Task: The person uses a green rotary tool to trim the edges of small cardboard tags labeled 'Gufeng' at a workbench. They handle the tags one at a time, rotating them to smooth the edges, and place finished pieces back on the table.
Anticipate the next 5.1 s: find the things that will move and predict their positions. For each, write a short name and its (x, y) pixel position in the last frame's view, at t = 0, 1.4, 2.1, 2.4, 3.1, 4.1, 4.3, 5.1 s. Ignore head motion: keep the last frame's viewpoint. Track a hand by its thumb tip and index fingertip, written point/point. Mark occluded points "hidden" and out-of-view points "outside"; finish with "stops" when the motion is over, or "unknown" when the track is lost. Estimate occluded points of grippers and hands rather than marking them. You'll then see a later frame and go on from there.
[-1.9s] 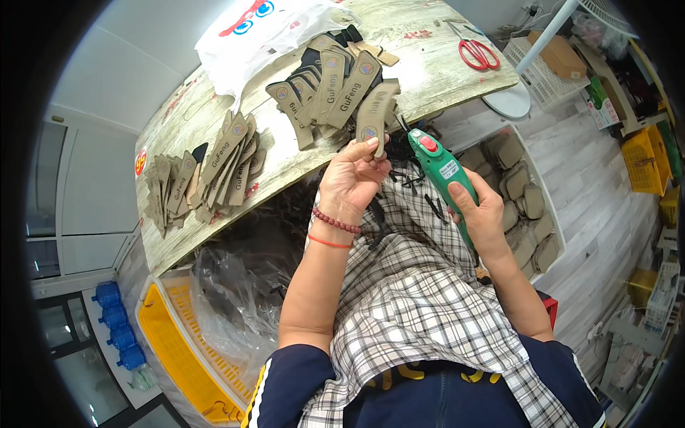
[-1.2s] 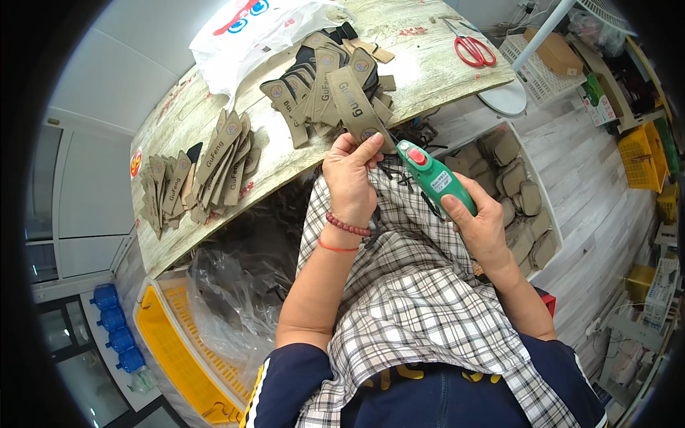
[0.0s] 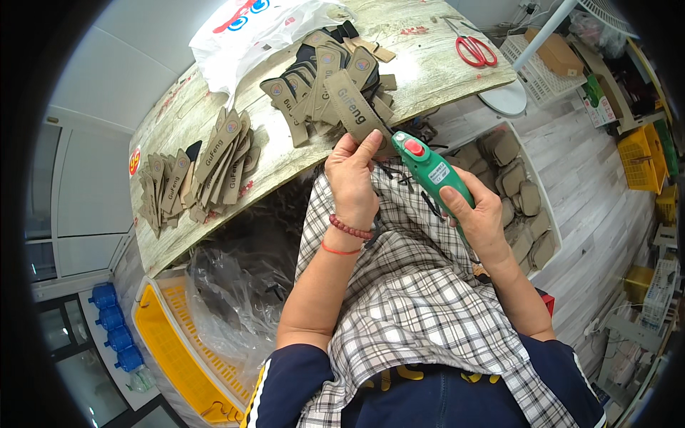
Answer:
green electric cutter: (433, 173) (431, 171) (441, 164) (433, 149) stops
khaki GuFeng tag: (354, 109) (326, 126) (212, 155) (212, 155) (212, 155) (212, 155) (212, 155) hidden
khaki GuFeng tag: (323, 77) (323, 77) (328, 64) (321, 49) (373, 108) (370, 131) (343, 130) hidden
khaki GuFeng tag: hidden hidden hidden hidden (323, 77) (323, 77) (323, 77) (321, 51)
left hand: (376, 133)/(377, 130) (360, 134)/(352, 129) (339, 68)/(316, 61) (317, 54)/(310, 49) (351, 89)/(352, 91) (368, 119)/(371, 116) (327, 113)/(330, 112) (311, 46)/(306, 45)
right hand: (443, 188)/(442, 171) (440, 188)/(441, 169) (449, 176)/(448, 165) (439, 161)/(441, 150) (436, 159)/(435, 144) (442, 162)/(437, 145) (442, 157)/(437, 144) (440, 157)/(438, 146)

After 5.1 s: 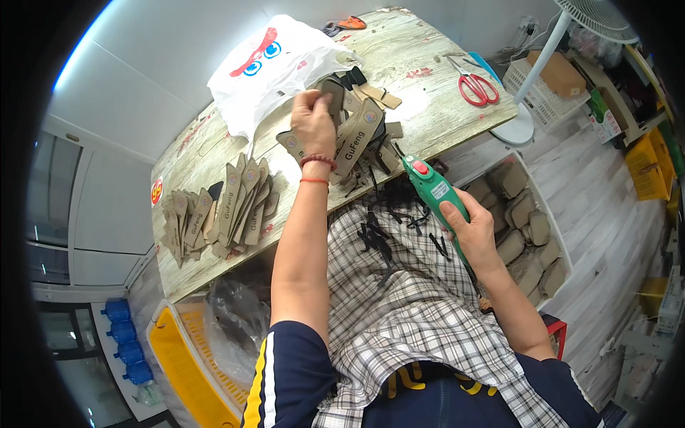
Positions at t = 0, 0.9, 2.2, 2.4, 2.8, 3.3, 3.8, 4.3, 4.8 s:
green electric cutter: (437, 192) (439, 193) (438, 199) (435, 199) (450, 202) (440, 187) (438, 195) (432, 199) (436, 205)
khaki GuFeng tag: (334, 101) (394, 170) (369, 180) (301, 169) hidden hidden hidden hidden hidden
khaki GuFeng tag: (359, 135) (359, 135) (359, 135) (359, 135) (368, 124) (353, 125) (347, 128) (356, 158) (389, 174)
left hand: (325, 96)/(321, 95) (369, 145)/(369, 145) (370, 165)/(368, 160) (299, 155)/(301, 153) (361, 121)/(344, 110) (345, 107)/(333, 94) (343, 129)/(338, 118) (332, 132)/(329, 132) (366, 151)/(363, 151)
right hand: (443, 204)/(443, 191) (445, 209)/(445, 191) (445, 214)/(442, 194) (445, 213)/(442, 195) (456, 212)/(455, 200) (446, 201)/(444, 188) (444, 209)/(444, 194) (438, 213)/(439, 198) (442, 219)/(443, 202)

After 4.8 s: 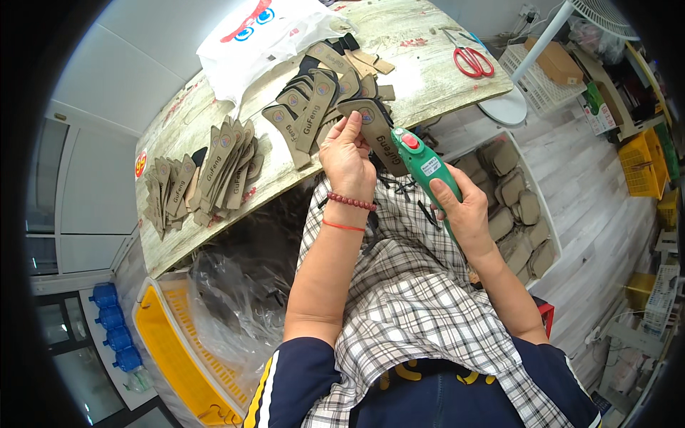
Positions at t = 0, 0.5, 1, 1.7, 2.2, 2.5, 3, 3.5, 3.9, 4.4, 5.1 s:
green electric cutter: (427, 168) (432, 165) (431, 162) (433, 167) (419, 162) (415, 158) (429, 161) (433, 164) (430, 162) (426, 164) (406, 165)
khaki GuFeng tag: (378, 132) (370, 143) (370, 146) hidden hidden hidden hidden hidden hidden hidden hidden
khaki GuFeng tag: (317, 109) (317, 109) (317, 109) (317, 109) (317, 92) (343, 106) (381, 129) (371, 140) (372, 148) (353, 146) (339, 143)
left hand: (353, 112)/(351, 112) (363, 118)/(362, 115) (370, 126)/(371, 123) (281, 104)/(265, 96) (314, 89)/(306, 84) (318, 89)/(318, 88) (359, 111)/(362, 110) (366, 119)/(368, 115) (376, 131)/(377, 130) (361, 131)/(359, 133) (333, 119)/(336, 116)
right hand: (433, 181)/(433, 167) (439, 180)/(438, 165) (439, 177)/(436, 162) (439, 179)/(438, 167) (426, 173)/(426, 161) (423, 171)/(425, 157) (436, 175)/(435, 162) (440, 179)/(438, 163) (439, 178)/(436, 162) (436, 177)/(433, 161) (415, 177)/(415, 165)

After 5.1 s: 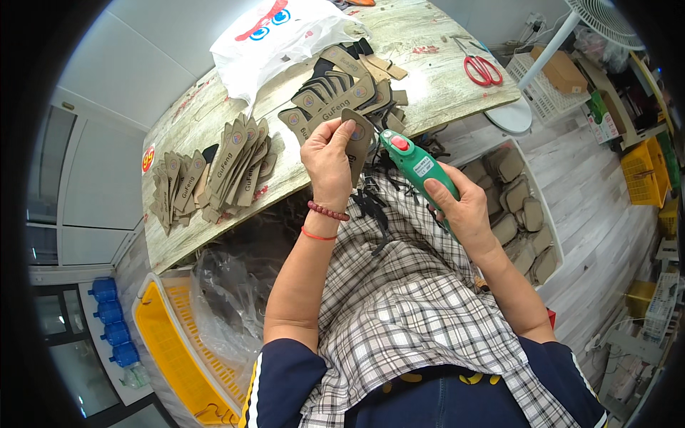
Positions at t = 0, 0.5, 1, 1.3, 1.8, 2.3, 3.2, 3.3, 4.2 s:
green electric cutter: (420, 168) (419, 160) (439, 167) (439, 159) (429, 158) (434, 155) (436, 169) (436, 169) (439, 160)
khaki GuFeng tag: (358, 144) (332, 144) hidden hidden hidden hidden hidden hidden hidden
khaki GuFeng tag: (345, 102) (345, 102) (357, 92) (351, 85) (370, 111) (388, 133) (368, 133) (368, 133) (351, 127)
left hand: (350, 121)/(352, 118) (318, 122)/(319, 121) (357, 102)/(344, 86) (354, 85)/(348, 82) (342, 93)/(342, 94) (366, 108)/(370, 109) (365, 115)/(368, 114) (366, 116)/(369, 115) (355, 113)/(354, 113)
right hand: (429, 180)/(428, 169) (428, 174)/(427, 159) (446, 178)/(445, 167) (444, 171)/(445, 160) (437, 172)/(438, 158) (440, 170)/(443, 154) (444, 184)/(444, 166) (444, 184)/(444, 167) (447, 176)/(444, 160)

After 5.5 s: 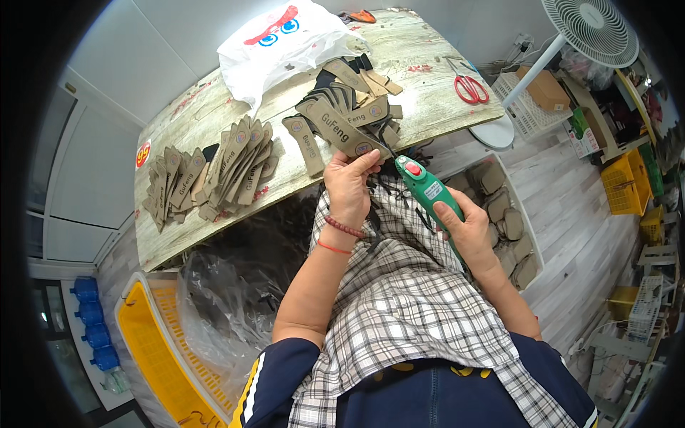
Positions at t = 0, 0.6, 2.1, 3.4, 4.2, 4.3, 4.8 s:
green electric cutter: (429, 192) (428, 182) (432, 164) (439, 169) (426, 175) stops
khaki GuFeng tag: (342, 128) (269, 130) hidden hidden hidden hidden hidden
khaki GuFeng tag: (364, 114) (364, 114) (396, 141) (376, 143) (374, 153) (377, 157) (363, 163)
left hand: (373, 152)/(368, 145) (293, 132)/(288, 129) (381, 126)/(379, 127) (380, 133)/(378, 136) (369, 133)/(368, 130) (373, 136)/(372, 134) (360, 142)/(360, 137)
right hand: (437, 204)/(436, 192) (434, 193)/(433, 183) (438, 177)/(437, 166) (447, 181)/(442, 171) (435, 186)/(433, 177) stops

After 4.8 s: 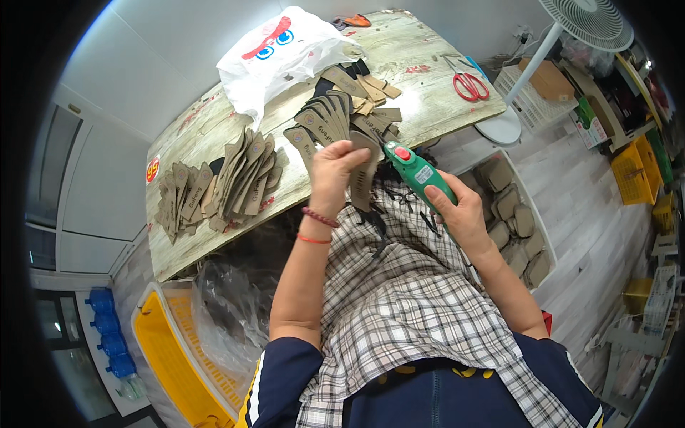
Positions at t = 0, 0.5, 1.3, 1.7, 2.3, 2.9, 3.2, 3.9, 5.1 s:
green electric cutter: (420, 177) (426, 184) (413, 182) (432, 190) (436, 198) (437, 196) (440, 197) (435, 198) (426, 197)
khaki GuFeng tag: (363, 169) (232, 181) stops
khaki GuFeng tag: (305, 149) (306, 145) (358, 149) (395, 170) (384, 177) (387, 185) (378, 179) (374, 180) (392, 187)
left hand: (358, 149)/(358, 144) (307, 138)/(289, 144) (332, 135)/(333, 137) (370, 147)/(372, 150) (376, 156)/(379, 154) (390, 171)/(393, 173) (384, 166)/(383, 169) (380, 169)/(377, 170) (381, 167)/(373, 162)
right hand: (429, 188)/(429, 176) (433, 195)/(433, 185) (419, 194)/(421, 181) (439, 202)/(438, 189) (444, 208)/(441, 197) (445, 207)/(443, 194) (447, 208)/(445, 196) (444, 210)/(442, 195) (433, 209)/(434, 196)

